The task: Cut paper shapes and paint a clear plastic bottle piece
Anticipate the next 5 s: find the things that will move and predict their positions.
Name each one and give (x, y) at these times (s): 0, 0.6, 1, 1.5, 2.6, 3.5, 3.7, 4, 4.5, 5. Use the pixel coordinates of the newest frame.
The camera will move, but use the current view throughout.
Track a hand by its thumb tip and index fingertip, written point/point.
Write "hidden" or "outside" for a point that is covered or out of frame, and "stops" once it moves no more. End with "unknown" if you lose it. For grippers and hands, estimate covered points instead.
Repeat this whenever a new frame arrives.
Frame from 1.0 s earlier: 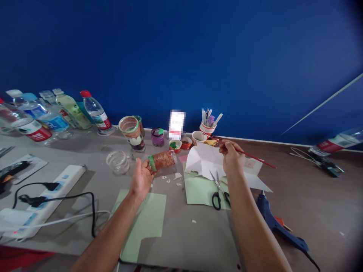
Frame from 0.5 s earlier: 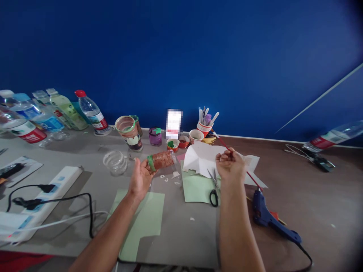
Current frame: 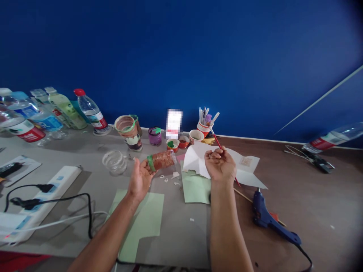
red-handled paintbrush: (225, 156) (226, 143) (220, 159) (235, 152) (204, 134) (205, 134) (208, 133) (197, 134) (189, 139) (188, 138)
right hand: (222, 152)/(224, 149) (225, 141)/(228, 140) (217, 152)/(222, 153) (221, 141)/(220, 142) (194, 135)/(191, 138) (195, 135)/(192, 138) (194, 134)/(191, 136) (186, 136)/(182, 138) (181, 140)/(178, 142) (182, 139)/(178, 142)

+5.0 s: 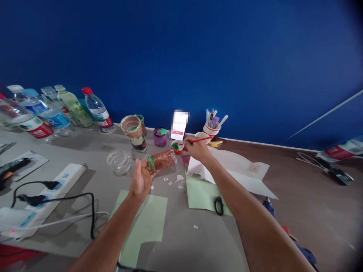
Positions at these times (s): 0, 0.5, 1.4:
red-handled paintbrush: (193, 141) (194, 142) (227, 171)
right hand: (187, 142)/(184, 145) (188, 142)/(184, 144) (218, 164)/(213, 164)

